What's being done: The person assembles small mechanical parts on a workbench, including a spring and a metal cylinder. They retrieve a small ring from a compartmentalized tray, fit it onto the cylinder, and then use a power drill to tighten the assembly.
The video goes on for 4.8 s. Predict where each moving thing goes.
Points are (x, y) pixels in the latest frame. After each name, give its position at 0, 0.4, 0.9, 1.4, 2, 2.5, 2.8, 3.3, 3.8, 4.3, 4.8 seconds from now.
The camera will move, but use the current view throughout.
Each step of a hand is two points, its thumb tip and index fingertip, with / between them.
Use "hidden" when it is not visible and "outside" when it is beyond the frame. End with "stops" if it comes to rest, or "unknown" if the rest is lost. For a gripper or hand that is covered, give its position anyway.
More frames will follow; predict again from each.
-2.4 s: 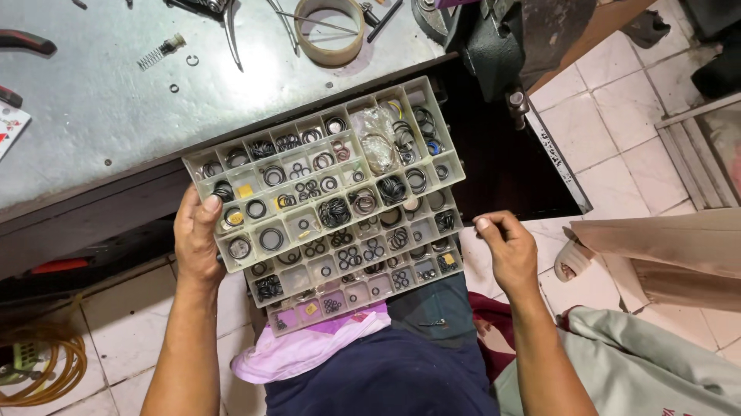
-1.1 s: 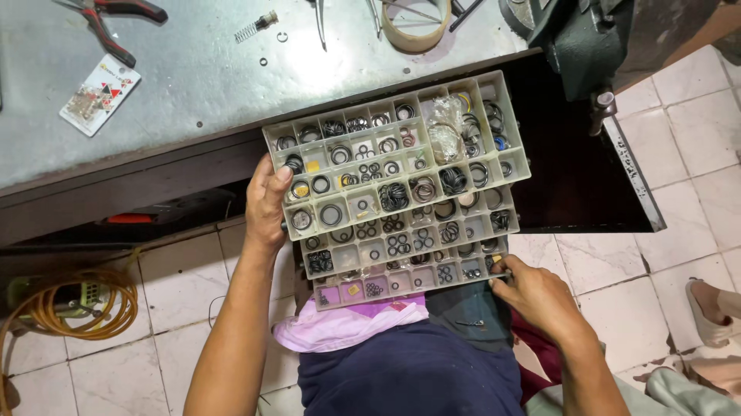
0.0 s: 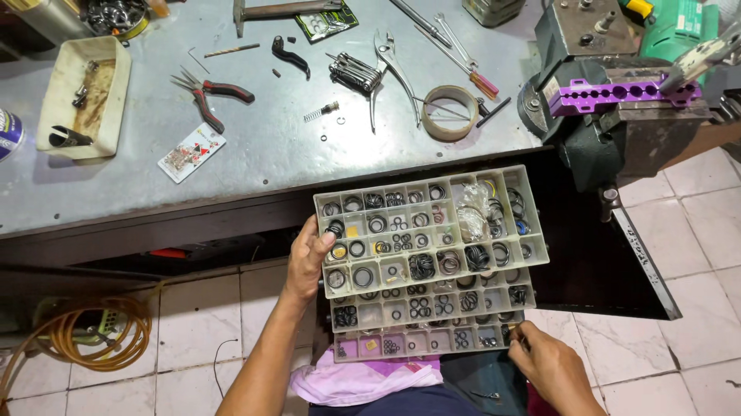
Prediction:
clear compartment tray of O-rings: (428, 248) (434, 248) (441, 292) (434, 302) (418, 298) stops
small black O-ring: hidden hidden (497, 350) (447, 314) (438, 307) (371, 179) (342, 141) (341, 137) stops
left hand: (332, 236)/(339, 214) (331, 240)/(340, 214) (339, 282)/(343, 249) (344, 297)/(337, 257) (311, 140)/(310, 125) (321, 144)/(316, 139) (315, 140)/(312, 134) (312, 150)/(317, 152) (312, 148)/(321, 147) stops
right hand: (515, 347)/(521, 343) (522, 339)/(529, 341) (500, 345)/(503, 347) (453, 313)/(454, 319) (442, 308)/(440, 311) (374, 184)/(375, 182) (349, 139)/(349, 136) (363, 156)/(350, 147) (356, 153)/(341, 142) stops

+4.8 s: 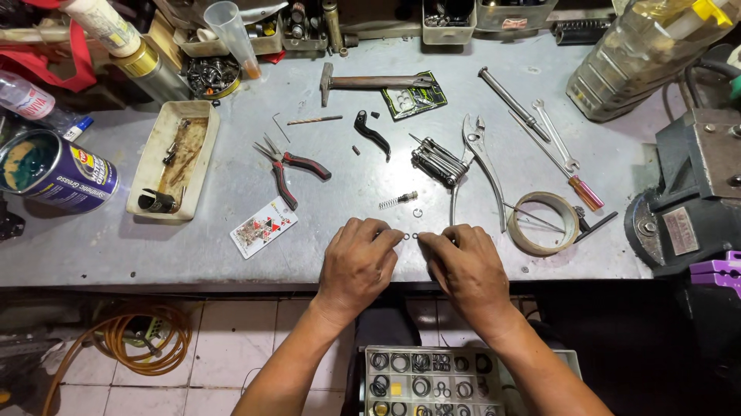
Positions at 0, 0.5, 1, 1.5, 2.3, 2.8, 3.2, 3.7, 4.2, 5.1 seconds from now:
small metal cylinder with spring: (401, 199) (401, 199) (401, 199) (401, 199) (433, 258) (443, 273) (445, 267) (447, 244) (438, 233) (442, 242)
small black O-ring: (415, 236) (412, 237) (412, 238) (413, 237) (447, 260) (445, 271) (446, 268) (449, 242) (440, 235) (442, 244)
left hand: (388, 240)/(399, 240) (391, 243)/(400, 240) (390, 241)/(399, 238) (391, 237)/(397, 232) (435, 259)/(432, 250) (441, 283)/(444, 279) (445, 272)/(449, 267) (447, 253)/(448, 248) (434, 237)/(442, 235) (436, 240)/(446, 237)
right hand: (429, 247)/(421, 239) (427, 248)/(420, 239) (431, 246)/(421, 239) (423, 241)/(416, 234) (453, 256)/(453, 247) (452, 271)/(452, 262) (453, 268)/(452, 263) (452, 243)/(454, 234) (448, 229)/(449, 219) (452, 233)/(451, 224)

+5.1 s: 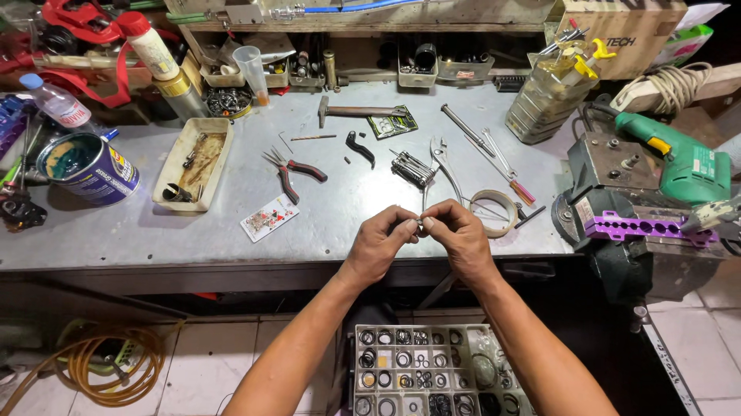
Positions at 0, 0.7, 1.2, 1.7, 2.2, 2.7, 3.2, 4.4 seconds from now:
small metal cylinder with spring: (419, 224) (420, 227) (424, 226) (423, 219) hidden hidden hidden (421, 209)
left hand: (415, 220)/(422, 218) (417, 224)/(423, 226) (421, 223)/(427, 225) (421, 220)/(426, 223) (426, 218)/(425, 219) (431, 230)/(423, 222) (427, 229)/(427, 226) (419, 209)/(421, 203)
right hand: (426, 216)/(425, 210) (424, 224)/(424, 220) (430, 221)/(428, 219) (431, 223)/(424, 214) (435, 222)/(430, 209) (432, 226)/(426, 214) (437, 233)/(430, 220) (426, 212)/(424, 211)

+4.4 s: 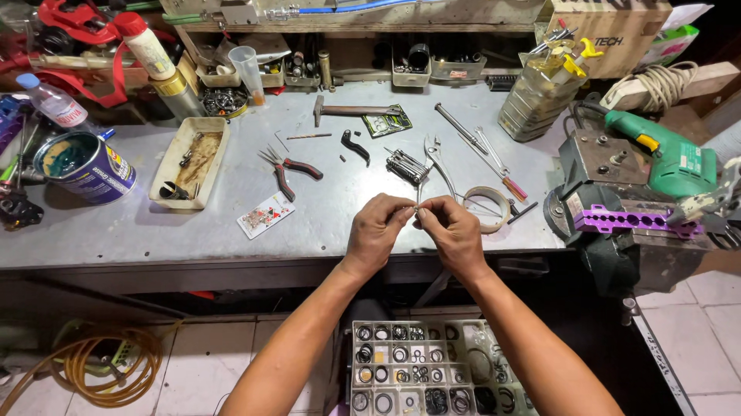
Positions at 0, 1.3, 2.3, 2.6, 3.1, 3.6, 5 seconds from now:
small metal cylinder with spring: (416, 208) (402, 215) (396, 216) (399, 214) (399, 212) (397, 202) (398, 169)
left hand: (413, 207)/(415, 201) (396, 209)/(402, 211) (392, 206)/(395, 209) (394, 210)/(399, 205) (396, 207)/(398, 204) (389, 194)/(395, 193) (395, 171)/(396, 165)
right hand: (420, 210)/(418, 210) (410, 212)/(408, 214) (400, 217)/(400, 211) (406, 210)/(404, 206) (405, 208)/(405, 206) (403, 199)/(399, 195) (400, 170)/(401, 168)

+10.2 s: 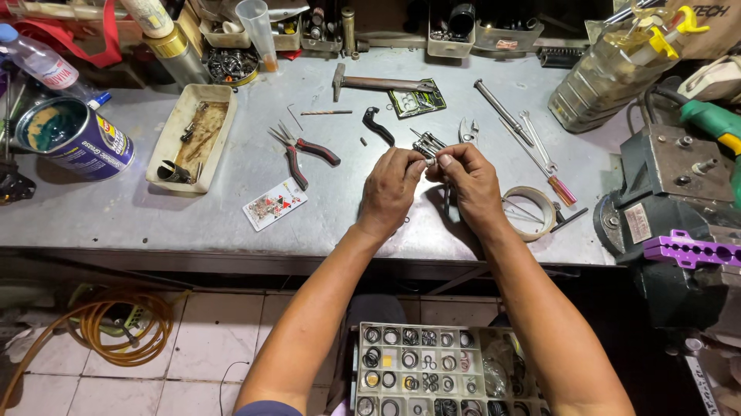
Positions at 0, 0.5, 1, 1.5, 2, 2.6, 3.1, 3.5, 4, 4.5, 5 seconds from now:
clear compartment tray of O-rings: (455, 377) (455, 377) (455, 377) (455, 377) (455, 377) (455, 377) (455, 377) (457, 376) (458, 384) outside (559, 374)
small metal cylinder with spring: (430, 162) (429, 164) (425, 164) (417, 159) (423, 164) (423, 164) (425, 175) stops
left hand: (424, 161)/(421, 160) (429, 162)/(426, 156) (423, 156)/(425, 159) (414, 154)/(414, 161) (420, 157)/(420, 160) (423, 162)/(423, 164) (425, 179)/(417, 172) (390, 283)/(393, 273) (370, 364)/(364, 340) (446, 340)/(454, 337) outside
right hand: (444, 157)/(440, 153) (432, 168)/(436, 158) (431, 166)/(435, 158) (437, 165)/(442, 155) (437, 164)/(442, 155) (445, 168)/(449, 150) (582, 311)/(580, 295) (579, 390)/(569, 374) (574, 402)/(561, 414) outside outside

